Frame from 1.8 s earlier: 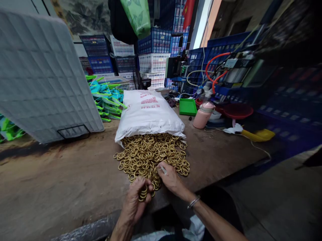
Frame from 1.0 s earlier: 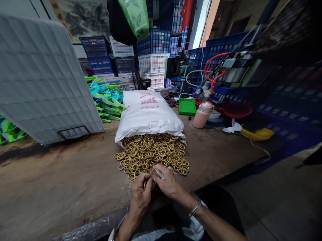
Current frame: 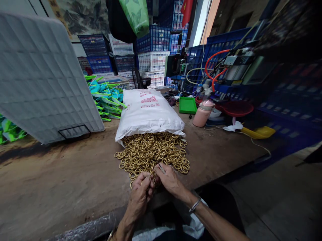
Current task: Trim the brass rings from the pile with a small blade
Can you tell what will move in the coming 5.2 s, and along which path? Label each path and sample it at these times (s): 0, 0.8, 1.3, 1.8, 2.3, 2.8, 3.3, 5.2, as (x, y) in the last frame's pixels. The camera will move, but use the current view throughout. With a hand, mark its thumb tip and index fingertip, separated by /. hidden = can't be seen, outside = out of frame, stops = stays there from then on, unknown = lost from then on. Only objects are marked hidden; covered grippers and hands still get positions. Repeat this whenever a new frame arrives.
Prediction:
small blade with white handle: (162, 169) (155, 176) (165, 162) (163, 166) (161, 170) (160, 169) (162, 168) (167, 170)
handful of brass rings: hidden hidden (145, 194) (145, 187) hidden hidden hidden hidden
left hand: (151, 175)/(152, 181) (151, 176)/(150, 183) (148, 177)/(150, 180) (148, 174)/(149, 175) (150, 172)/(151, 177) stops
right hand: (156, 169)/(157, 176) (163, 180)/(157, 176) (168, 164)/(167, 161) (166, 168)/(162, 165) (155, 168)/(155, 174) (152, 167)/(156, 174) (156, 167)/(156, 174) (163, 169)/(162, 171)

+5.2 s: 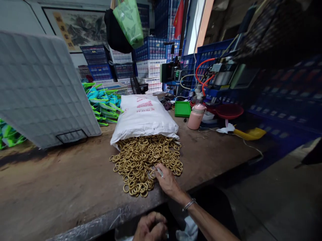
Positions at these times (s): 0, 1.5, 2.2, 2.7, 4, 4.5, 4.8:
small blade with white handle: (159, 172) (155, 189) (152, 176) (155, 171) (158, 179) (153, 191) (159, 173)
brass ring: (152, 175) (151, 189) hidden hidden hidden hidden hidden
right hand: (155, 171)/(154, 173) (162, 194)/(154, 189) (155, 178)/(155, 174) (158, 173)/(155, 172) (151, 183)/(154, 190) (160, 197)/(154, 192) (163, 179)/(160, 177)

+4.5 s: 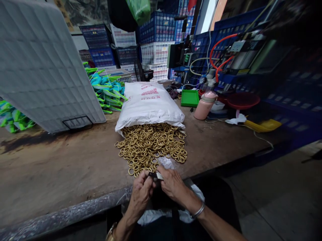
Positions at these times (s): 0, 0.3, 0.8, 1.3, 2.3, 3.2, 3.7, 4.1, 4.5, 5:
small blade with white handle: (157, 175) (163, 160) (158, 156) (165, 160) (163, 164) (159, 166) (159, 164) (159, 161) (162, 170) (159, 167)
handful of brass rings: hidden (157, 182) (146, 193) hidden hidden (141, 195) (142, 194) hidden hidden hidden
left hand: (154, 174)/(153, 181) (155, 181)/(157, 189) (148, 176)/(151, 183) (152, 174)/(155, 170) (153, 173)/(154, 182) (144, 176)/(146, 180) (144, 177)/(146, 184) (150, 175)/(150, 179) (152, 169)/(152, 175) (151, 170)/(152, 179)
right hand: (164, 181)/(158, 176) (167, 165)/(164, 163) (159, 158)/(159, 158) (159, 171)/(160, 169) (156, 167)/(158, 174) (162, 169)/(159, 167) (162, 166)/(159, 163) (161, 163)/(160, 163) (154, 169)/(157, 172) (151, 168)/(154, 173)

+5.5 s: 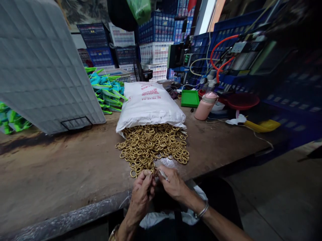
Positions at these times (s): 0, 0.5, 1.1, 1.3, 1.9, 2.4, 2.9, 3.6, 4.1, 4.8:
small blade with white handle: (162, 173) (157, 176) (158, 168) (156, 169) (164, 164) (161, 164) (162, 167) (155, 177) (155, 177) (156, 167)
brass ring: hidden hidden hidden hidden hidden (153, 173) (154, 174) (151, 178) (150, 179) hidden
left hand: (151, 174)/(152, 178) (151, 174)/(151, 178) (139, 174)/(142, 177) (138, 175)/(140, 172) (147, 171)/(147, 170) (153, 171)/(154, 174) (153, 172)/(154, 179) (152, 175)/(152, 177) (151, 175)/(151, 178) (142, 178)/(146, 177)
right hand: (160, 175)/(159, 179) (165, 182)/(157, 177) (159, 170)/(157, 169) (156, 172)/(156, 170) (160, 165)/(161, 170) (155, 166)/(158, 177) (156, 166)/(157, 172) (163, 182)/(156, 178) (162, 181)/(156, 174) (158, 169)/(157, 168)

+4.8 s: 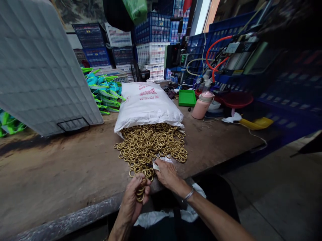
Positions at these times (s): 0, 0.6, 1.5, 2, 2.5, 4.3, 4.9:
small blade with white handle: (155, 166) (159, 160) (159, 164) (162, 163) (155, 171) (159, 162) (156, 161)
left hand: (142, 177)/(145, 177) (147, 170)/(147, 173) (153, 168)/(154, 170) (151, 168)/(150, 174) (151, 169)/(150, 174) unknown
right hand: (157, 168)/(156, 167) (161, 162)/(159, 161) (153, 163)/(155, 169) (156, 163)/(156, 169) (163, 177)/(155, 171) (152, 161)/(153, 166) (150, 161)/(152, 166)

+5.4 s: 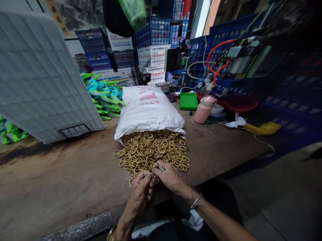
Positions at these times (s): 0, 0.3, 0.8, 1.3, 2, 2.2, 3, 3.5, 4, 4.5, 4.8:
small blade with white handle: (161, 167) (161, 172) (156, 175) (161, 167) (160, 167) (161, 167) (160, 170) (162, 170) (164, 177) (161, 188) (159, 186)
handful of brass rings: hidden hidden hidden (140, 189) (136, 187) (138, 187) (140, 181) (144, 186) hidden hidden hidden
brass ring: hidden hidden hidden hidden hidden hidden (151, 176) (153, 186) (156, 196) (156, 197) (156, 202)
left hand: (150, 174)/(150, 178) (149, 172)/(149, 177) (150, 174)/(150, 179) (141, 172)/(143, 177) (141, 177)/(140, 171) (143, 178)/(142, 172) (150, 175)/(150, 177) (154, 179)/(156, 179) (157, 189)/(158, 188) (158, 190)/(158, 192) (160, 197)/(159, 199)
right hand: (154, 168)/(155, 173) (159, 173)/(158, 177) (163, 180)/(156, 178) (162, 169)/(161, 168) (161, 168)/(158, 167) (156, 166)/(155, 168) (153, 168)/(155, 174) (156, 174)/(158, 177) (159, 179)/(159, 183) (165, 192)/(161, 192) (170, 190)/(164, 184)

